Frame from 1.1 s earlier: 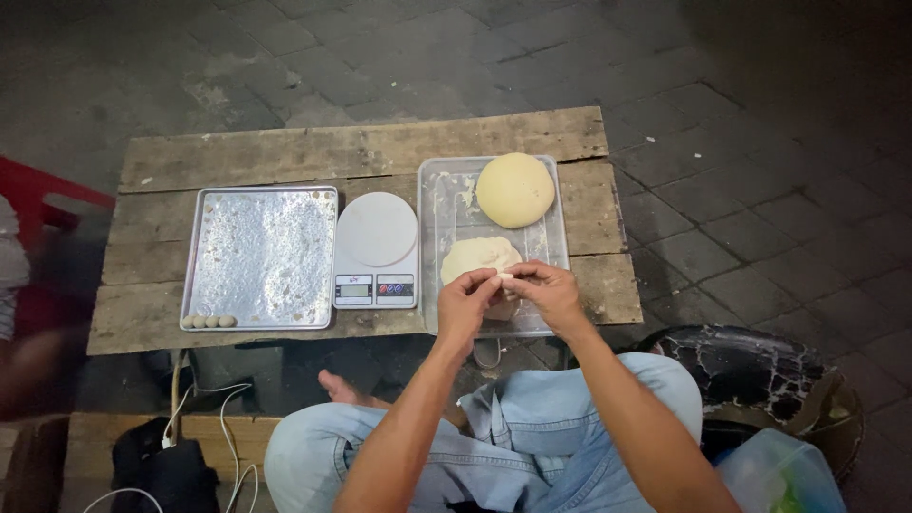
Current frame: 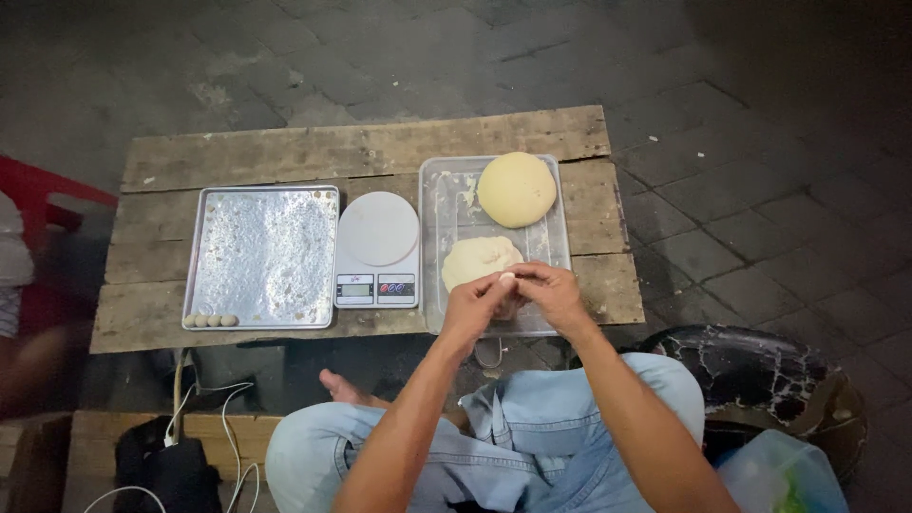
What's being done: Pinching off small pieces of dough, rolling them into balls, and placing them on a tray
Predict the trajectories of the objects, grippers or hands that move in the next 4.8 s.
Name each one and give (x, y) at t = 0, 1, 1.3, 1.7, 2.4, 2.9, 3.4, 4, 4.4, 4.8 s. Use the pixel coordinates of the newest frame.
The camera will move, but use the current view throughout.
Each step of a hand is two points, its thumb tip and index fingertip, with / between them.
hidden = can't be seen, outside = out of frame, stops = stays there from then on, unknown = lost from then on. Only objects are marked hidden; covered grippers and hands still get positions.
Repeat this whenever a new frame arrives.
left hand: (509, 278)/(509, 279) (499, 271)/(499, 266) (504, 277)/(502, 261) (498, 269)/(494, 262) (501, 274)/(503, 269) (511, 278)/(504, 265) (503, 277)/(505, 275) (503, 277)/(501, 269) (502, 277)/(498, 270) (506, 273)/(507, 278)

